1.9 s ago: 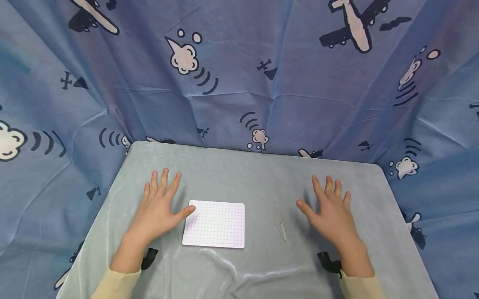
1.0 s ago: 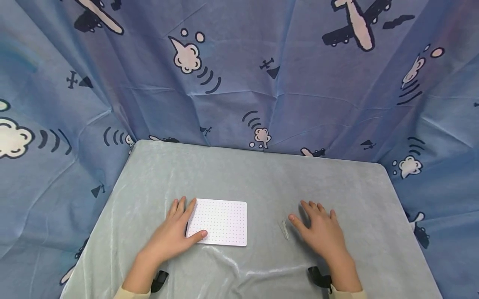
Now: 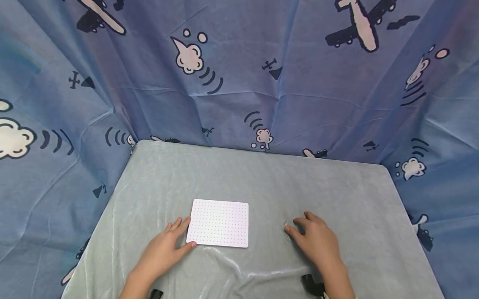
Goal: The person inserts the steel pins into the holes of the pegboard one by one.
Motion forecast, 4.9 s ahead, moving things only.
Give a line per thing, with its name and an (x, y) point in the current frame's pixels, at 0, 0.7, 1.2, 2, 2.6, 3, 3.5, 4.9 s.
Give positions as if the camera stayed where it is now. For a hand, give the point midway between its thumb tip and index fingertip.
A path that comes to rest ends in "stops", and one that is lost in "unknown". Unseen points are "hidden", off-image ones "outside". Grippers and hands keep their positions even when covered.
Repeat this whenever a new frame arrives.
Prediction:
thin steel pin: hidden hidden hidden (287, 227) (270, 213) (244, 209) (237, 213) (235, 215)
right hand: (298, 225) (295, 228) (294, 227) (299, 228) (277, 212) (253, 211) (245, 213) (273, 218)

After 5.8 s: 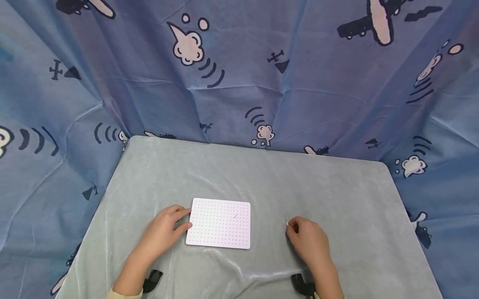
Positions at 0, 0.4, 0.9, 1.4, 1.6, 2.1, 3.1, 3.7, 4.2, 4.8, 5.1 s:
thin steel pin: hidden (290, 225) (269, 214) (243, 214) (242, 214) (239, 216) stops
right hand: (297, 227) (302, 226) (277, 214) (253, 214) (251, 215) (250, 216) (253, 214) (294, 218) (297, 227) stops

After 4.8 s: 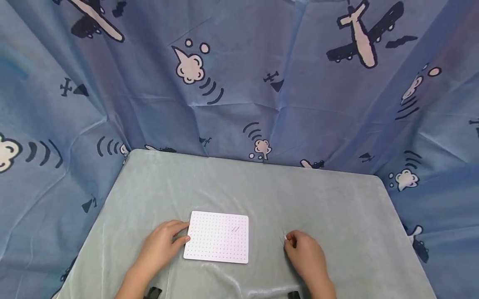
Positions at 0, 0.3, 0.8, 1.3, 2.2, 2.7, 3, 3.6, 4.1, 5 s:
thin steel pin: hidden (286, 239) (287, 237) (274, 221) (234, 234) (229, 237) stops
right hand: (294, 240) (295, 242) (298, 237) (284, 221) (244, 235) (241, 238) (241, 239) (245, 239) (285, 237) (295, 243)

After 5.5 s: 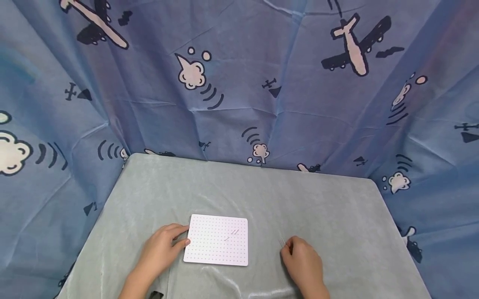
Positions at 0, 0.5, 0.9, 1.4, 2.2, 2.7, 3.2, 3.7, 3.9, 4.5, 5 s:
thin steel pin: hidden hidden (291, 239) (286, 231) (242, 235) (235, 237) (232, 236) stops
right hand: (296, 249) (300, 247) (300, 239) (293, 232) (252, 235) (245, 238) (243, 237) (243, 238) (243, 236) (254, 234) (282, 236)

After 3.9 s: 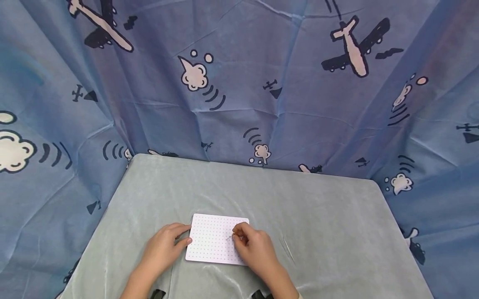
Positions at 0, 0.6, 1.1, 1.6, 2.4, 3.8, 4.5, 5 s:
thin steel pin: hidden hidden hidden hidden (285, 245) (287, 235) (251, 233) (238, 237)
right hand: (244, 236) (255, 233) (283, 236) (297, 246) (296, 249) (296, 237) (261, 234) (248, 240)

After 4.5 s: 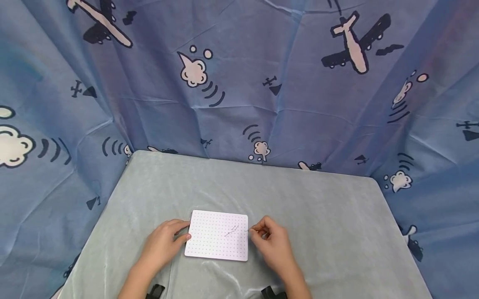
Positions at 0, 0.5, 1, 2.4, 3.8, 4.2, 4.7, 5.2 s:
thin steel pin: (250, 230) (237, 234) stops
right hand: (259, 231) (247, 236) (246, 237) (284, 232) (294, 245) (299, 246) (303, 244) (290, 235)

